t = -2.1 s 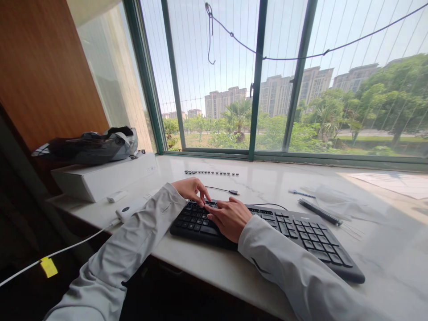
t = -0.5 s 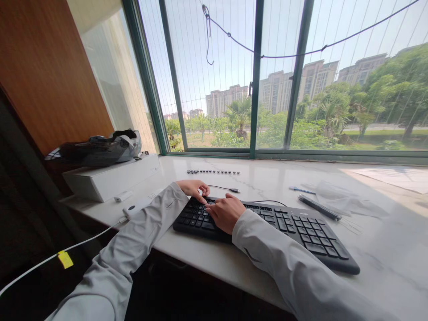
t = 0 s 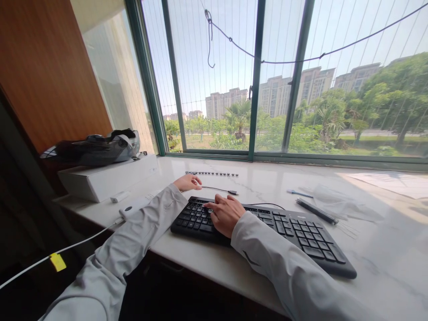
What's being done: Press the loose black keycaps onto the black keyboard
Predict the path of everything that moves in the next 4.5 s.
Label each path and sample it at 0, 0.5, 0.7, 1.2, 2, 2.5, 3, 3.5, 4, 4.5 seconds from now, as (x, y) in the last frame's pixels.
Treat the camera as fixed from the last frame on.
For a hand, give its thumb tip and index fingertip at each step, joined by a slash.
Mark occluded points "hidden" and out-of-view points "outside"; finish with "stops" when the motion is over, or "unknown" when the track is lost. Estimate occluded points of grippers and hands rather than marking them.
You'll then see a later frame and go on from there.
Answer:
small black keycap: (187, 172) hidden hidden hidden (209, 166) (229, 188) (228, 188) (225, 188) (225, 190) (203, 198)
left hand: (202, 190)/(200, 186) (185, 181)/(185, 178) (190, 178)/(188, 177) (194, 175)/(193, 175) (206, 168)/(203, 171) (229, 190)/(223, 192) (229, 192)/(228, 179) (226, 191)/(225, 186) (224, 195)/(228, 189) (202, 200)/(206, 197)
right hand: (211, 213)/(204, 207) (212, 212)/(210, 212) (214, 211)/(213, 211) (217, 206)/(219, 208) (221, 197)/(223, 201) (231, 184)/(232, 189) (228, 185)/(223, 188) (230, 185)/(225, 189) (226, 190)/(227, 195) (224, 196)/(222, 201)

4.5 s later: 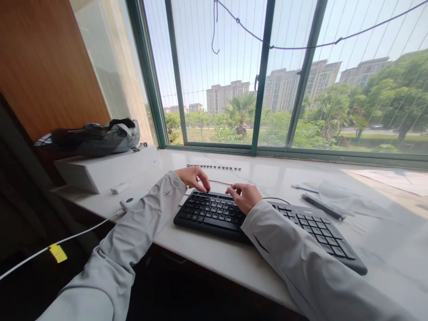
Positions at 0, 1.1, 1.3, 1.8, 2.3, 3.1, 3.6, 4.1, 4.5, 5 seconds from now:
small black keycap: (208, 191) (203, 197) stops
left hand: (206, 193)/(209, 190) (202, 199)/(203, 196) stops
right hand: (228, 189)/(226, 194) (216, 200)/(217, 205) (216, 200)/(217, 204) (216, 201)/(217, 205) (216, 201)/(217, 205) (216, 201)/(217, 204) (215, 201)/(216, 204) (215, 201)/(216, 204) (208, 205)/(205, 202) (206, 202)/(207, 205)

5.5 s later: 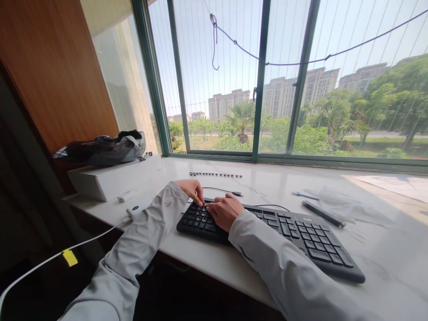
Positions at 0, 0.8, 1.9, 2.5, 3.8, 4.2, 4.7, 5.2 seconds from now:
small black keycap: (191, 173) hidden (206, 165) (228, 185) (201, 199) stops
left hand: (202, 204)/(202, 201) (196, 177)/(192, 174) (207, 170)/(204, 166) (227, 188)/(226, 184) (199, 203)/(201, 199) stops
right hand: (209, 206)/(209, 210) (210, 203)/(213, 206) (223, 193)/(225, 198) (232, 188)/(232, 188) (219, 200)/(220, 203) stops

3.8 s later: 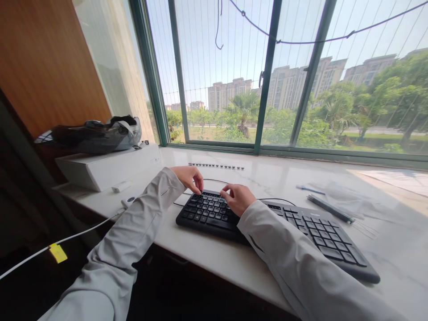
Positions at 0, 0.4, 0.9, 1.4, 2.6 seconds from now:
right hand: (221, 192)/(221, 196) (220, 194)/(220, 198) (220, 194)/(220, 198) (219, 195)/(219, 198) (206, 201)/(201, 199)

